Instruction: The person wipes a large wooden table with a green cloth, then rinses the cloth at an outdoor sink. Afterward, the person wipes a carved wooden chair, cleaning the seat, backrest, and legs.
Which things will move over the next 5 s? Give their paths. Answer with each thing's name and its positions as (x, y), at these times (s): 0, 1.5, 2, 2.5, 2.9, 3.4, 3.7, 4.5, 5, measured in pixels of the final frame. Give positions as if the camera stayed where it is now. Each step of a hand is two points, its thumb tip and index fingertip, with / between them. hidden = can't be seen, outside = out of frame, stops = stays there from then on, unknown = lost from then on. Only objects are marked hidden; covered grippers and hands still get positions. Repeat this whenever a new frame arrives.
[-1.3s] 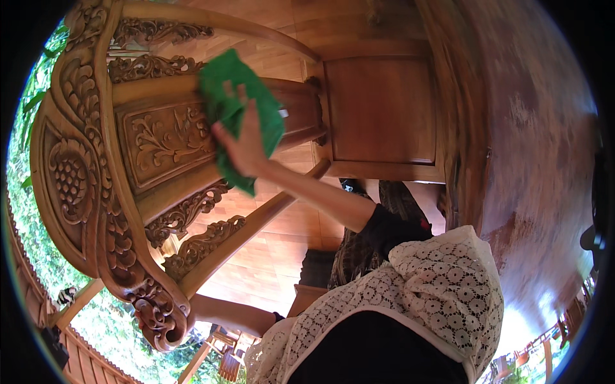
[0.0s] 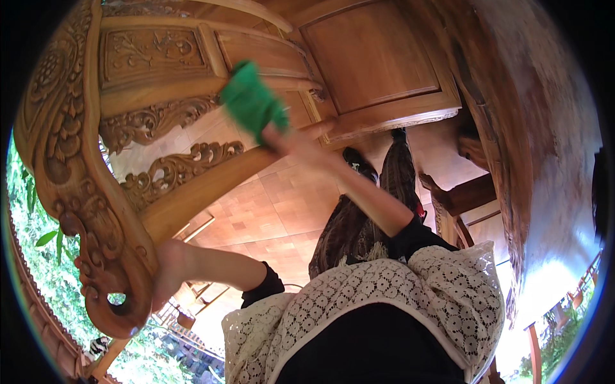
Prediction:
green cloth: (253, 104) (355, 118) (373, 64) (357, 88) (331, 18) (353, 79) (328, 16) (356, 96) (435, 94)
left hand: (134, 337)/(93, 293) (317, 163)/(311, 153) (358, 139)/(360, 130) (338, 134)/(337, 131) (339, 111)/(330, 99) (338, 111)/(330, 100) (340, 106)/(337, 97) (347, 122)/(334, 108) (331, 151)/(331, 141)
right hand: (260, 131)/(252, 120) (377, 111)/(376, 99) (379, 92)/(368, 73) (343, 110)/(335, 92) (311, 25)/(308, 13) (346, 99)/(336, 85) (320, 25)/(312, 15) (342, 120)/(335, 103) (418, 92)/(428, 83)

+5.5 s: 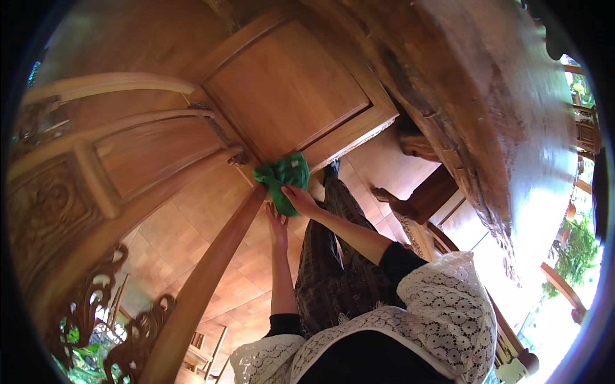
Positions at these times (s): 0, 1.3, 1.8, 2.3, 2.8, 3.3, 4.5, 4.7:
green cloth: (283, 180) outside outside hidden hidden (106, 75) (220, 147) (155, 206)
left hand: (267, 209)/(267, 202) (141, 313)/(137, 302) (34, 252)/(26, 223) unknown
right hand: (282, 189)/(281, 189) outside outside unknown

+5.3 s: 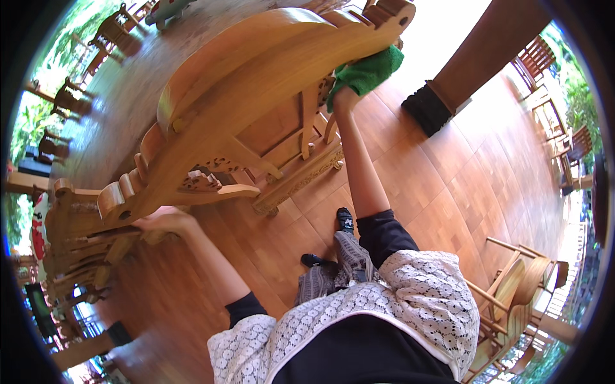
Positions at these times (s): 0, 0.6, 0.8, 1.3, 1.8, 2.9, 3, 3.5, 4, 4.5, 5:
green cloth: (366, 73) (376, 105) (355, 81) (312, 43) (311, 34) (115, 182) (106, 192) (109, 193) (115, 227) (131, 243) (138, 263)
carved wooden chair: (277, 139) (275, 137) (268, 127) (244, 92) (239, 76) (103, 222) (103, 224) (108, 222) (114, 237) (126, 263) (134, 272)
left hand: (130, 223)/(124, 201) (171, 218)/(183, 197) (164, 192)/(177, 176) (150, 140)/(154, 130) (157, 116)/(164, 114) (84, 262)/(84, 261) (78, 258)/(79, 256) (76, 251)/(79, 248) (78, 257)/(81, 251) (90, 288)/(90, 279) (96, 305)/(96, 295)
right hand: (344, 72)/(357, 66) (357, 90)/(363, 87) (341, 75)/(347, 73) (302, 41)/(310, 39) (315, 24)/(315, 20) (111, 186)/(114, 169) (103, 192)/(101, 177) (106, 187)/(105, 182) (112, 219)/(110, 215) (122, 234)/(122, 230) (132, 256)/(129, 246)

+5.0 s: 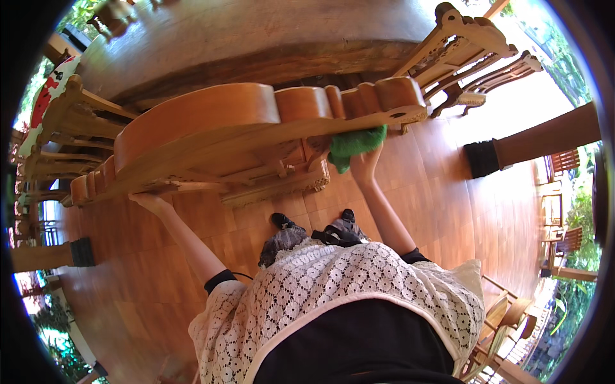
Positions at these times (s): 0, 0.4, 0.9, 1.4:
green cloth: (355, 146) (382, 87) (253, 106) (178, 182)
carved wooden chair: (258, 161) (244, 162) stops
left hand: (126, 188)/(130, 173) (95, 188)/(79, 191) (71, 173)/(87, 145) (77, 162)/(93, 141)
right hand: (354, 133)/(358, 120) (372, 99)/(398, 72) (208, 145)/(203, 125) (178, 189)/(168, 175)

